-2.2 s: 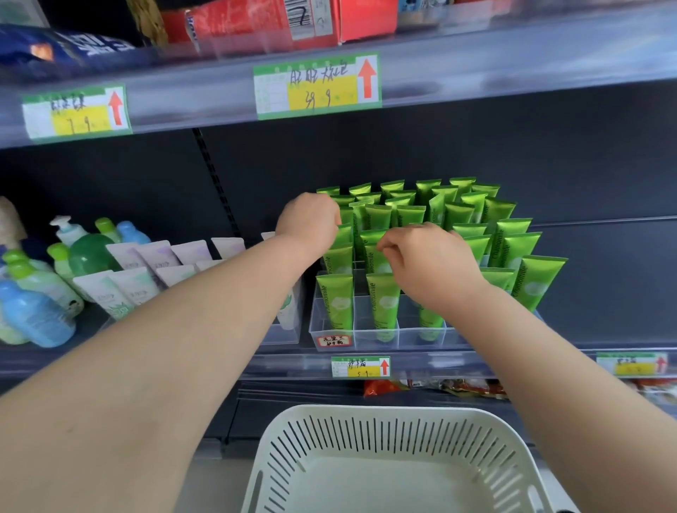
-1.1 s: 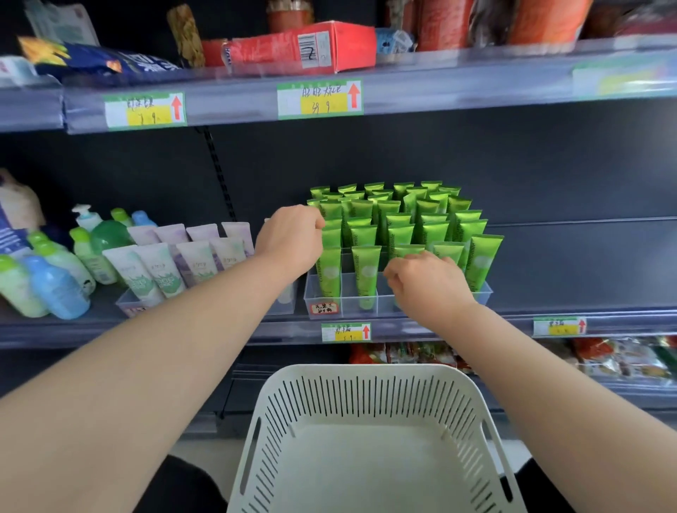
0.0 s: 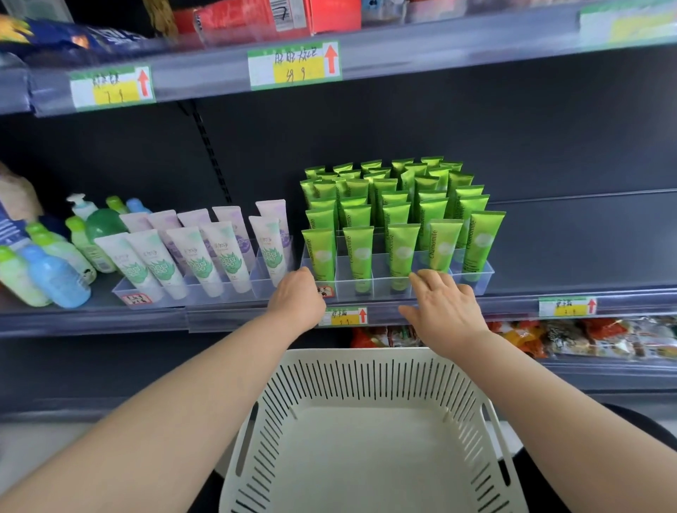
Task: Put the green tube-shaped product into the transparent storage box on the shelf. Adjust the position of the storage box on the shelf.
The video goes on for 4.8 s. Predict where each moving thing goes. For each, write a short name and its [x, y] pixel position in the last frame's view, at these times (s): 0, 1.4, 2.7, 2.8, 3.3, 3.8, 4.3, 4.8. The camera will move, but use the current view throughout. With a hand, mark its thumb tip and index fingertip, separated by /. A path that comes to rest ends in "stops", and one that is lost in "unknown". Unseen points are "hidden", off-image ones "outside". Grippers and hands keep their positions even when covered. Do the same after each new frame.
clear storage box of green tubes: [397, 271] [418, 270] [447, 272] [454, 270] [490, 268] [524, 264] [560, 260] [585, 257]
left hand: [311, 293]/[308, 284] [330, 295]/[332, 276] [362, 326]/[372, 269] [370, 325]/[379, 269] [408, 320]/[416, 264] [441, 315]/[452, 262] [478, 312]/[491, 261] [512, 304]/[522, 259]
right hand: [399, 303]/[411, 273] [429, 298]/[440, 274] [459, 305]/[471, 275] [466, 302]/[478, 275] [500, 295]/[518, 275] [536, 287]/[555, 271] [553, 280]/[575, 268] [580, 279]/[606, 264]

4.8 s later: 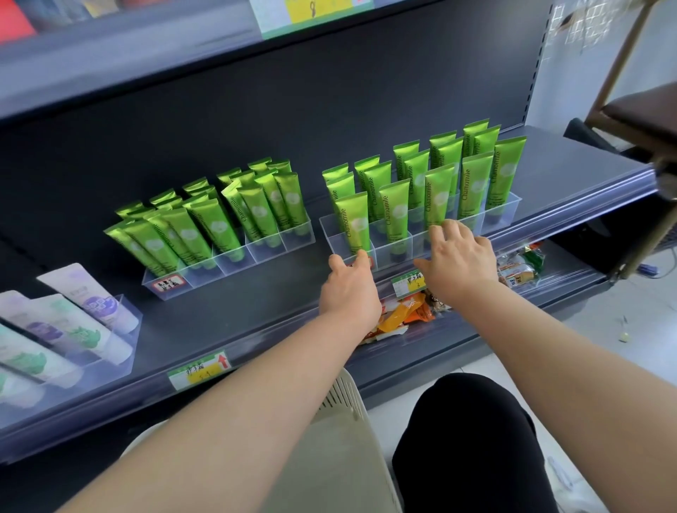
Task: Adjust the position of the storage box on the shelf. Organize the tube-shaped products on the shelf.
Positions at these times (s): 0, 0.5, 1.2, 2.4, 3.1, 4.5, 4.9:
clear storage box of green tubes: [228, 248] [228, 248] [229, 250] [236, 263] [241, 296] [238, 307] [241, 307]
green tube: hidden hidden hidden hidden hidden [244, 223] [258, 218]
left hand: [359, 300]/[359, 249] [326, 308]/[325, 256] [221, 286]/[198, 255] [214, 299]/[189, 270] [209, 345]/[180, 305] [233, 301]/[233, 279] [249, 212]/[256, 200]
right hand: [414, 254]/[433, 231] [363, 280]/[382, 262] [253, 276]/[263, 242] [244, 280]/[260, 255] [244, 328]/[258, 286] [291, 297]/[291, 275] [303, 234]/[299, 205]

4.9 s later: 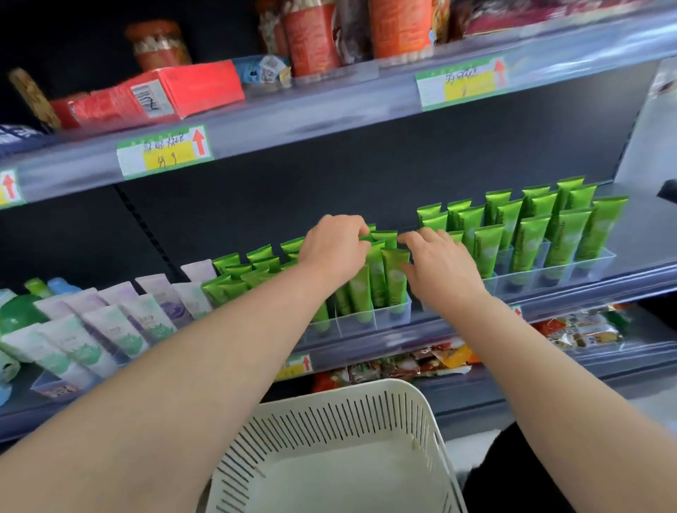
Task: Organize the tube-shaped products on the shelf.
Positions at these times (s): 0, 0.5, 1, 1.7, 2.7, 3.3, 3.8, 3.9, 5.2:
green tube: [365, 242] [373, 240] [369, 243] [381, 229] [377, 229] [377, 229] [377, 229] [377, 229] hidden
green tube: [342, 298] [342, 298] [342, 298] [342, 298] [342, 298] [337, 279] [350, 259] [349, 258] hidden
left hand: [362, 236]/[367, 227] [371, 234]/[376, 241] [364, 214]/[370, 218] [373, 215]/[380, 217] [368, 223]/[370, 224] [332, 250]/[330, 252] [341, 237]/[343, 243] [333, 229]/[338, 233] [310, 224]/[316, 223]
right hand: [404, 261]/[402, 235] [415, 246]/[403, 247] [411, 227]/[405, 230] [423, 233]/[401, 222] [408, 230]/[397, 226] [362, 256]/[357, 259] [352, 258]/[358, 244] [355, 249]/[357, 241] [343, 239]/[336, 233]

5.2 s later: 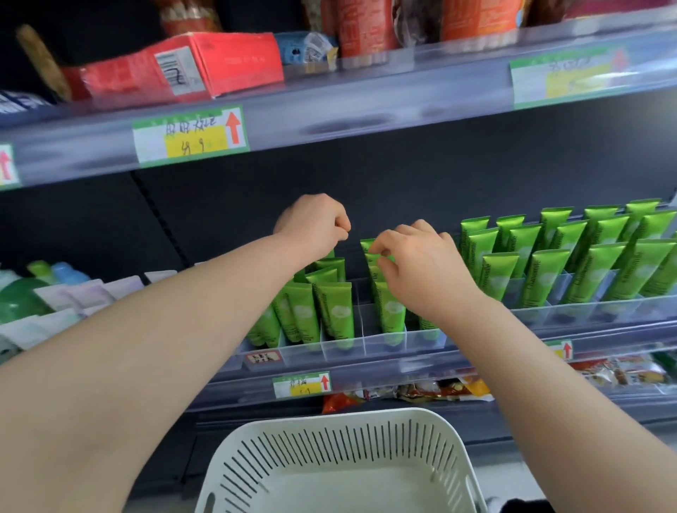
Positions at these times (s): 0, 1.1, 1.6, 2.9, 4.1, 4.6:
left hand: [341, 230]/[348, 230] [343, 259]/[342, 261] [323, 255]/[329, 254] [318, 240]/[335, 240] [343, 257]/[353, 227] [336, 254]/[345, 242]
right hand: [382, 253]/[373, 245] [367, 269]/[355, 265] [371, 268]/[354, 259] [365, 258]/[361, 254] [367, 263]/[364, 260] [362, 260]/[356, 257]

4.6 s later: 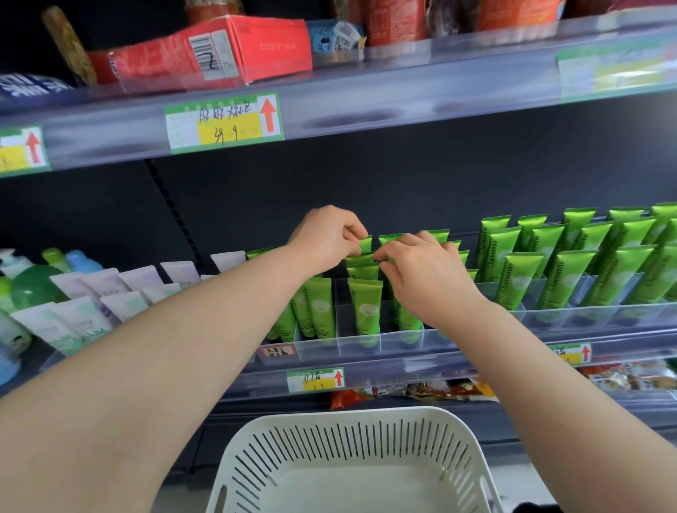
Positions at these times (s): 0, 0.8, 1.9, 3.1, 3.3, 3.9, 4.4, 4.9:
left hand: [356, 249]/[365, 237] [300, 270]/[306, 259] [299, 250]/[310, 238] [302, 240]/[306, 229] [287, 243]/[305, 237] [309, 241]/[324, 231] [266, 244]/[277, 233] [245, 253]/[256, 243]
right hand: [384, 256]/[378, 253] [326, 271]/[319, 276] [338, 272]/[334, 263] [342, 271]/[339, 260] [341, 271]/[340, 261] [344, 273]/[344, 263] [289, 278]/[284, 261] [284, 288]/[280, 293]

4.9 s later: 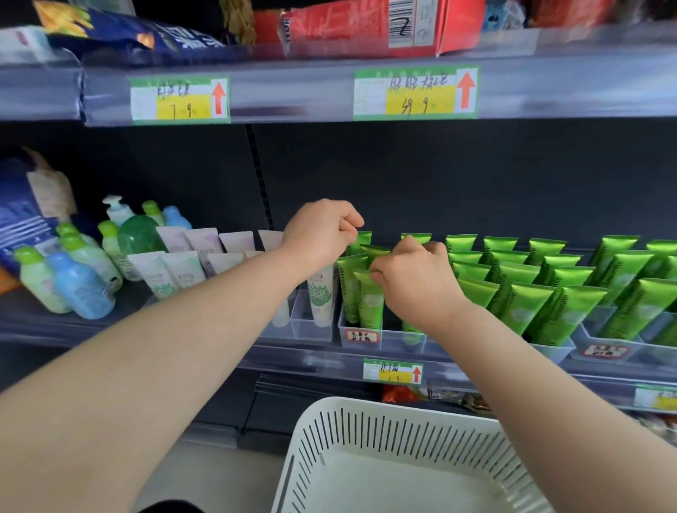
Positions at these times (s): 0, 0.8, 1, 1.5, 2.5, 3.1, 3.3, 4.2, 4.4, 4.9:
left hand: [349, 234]/[362, 225] [347, 263]/[367, 242] [359, 257]/[374, 239] [375, 237]/[374, 231] [377, 234]/[384, 227] [371, 234]/[380, 226] [357, 229]/[368, 223] [264, 247]/[272, 252] [264, 248]/[272, 251] [262, 257]/[270, 256]
right hand: [386, 275]/[378, 279] [391, 288]/[392, 267] [396, 285]/[397, 266] [390, 284]/[395, 249] [401, 273]/[406, 251] [396, 277]/[400, 254] [390, 279]/[391, 252] [327, 255]/[317, 254] [323, 258]/[313, 262] [308, 263]/[303, 258]

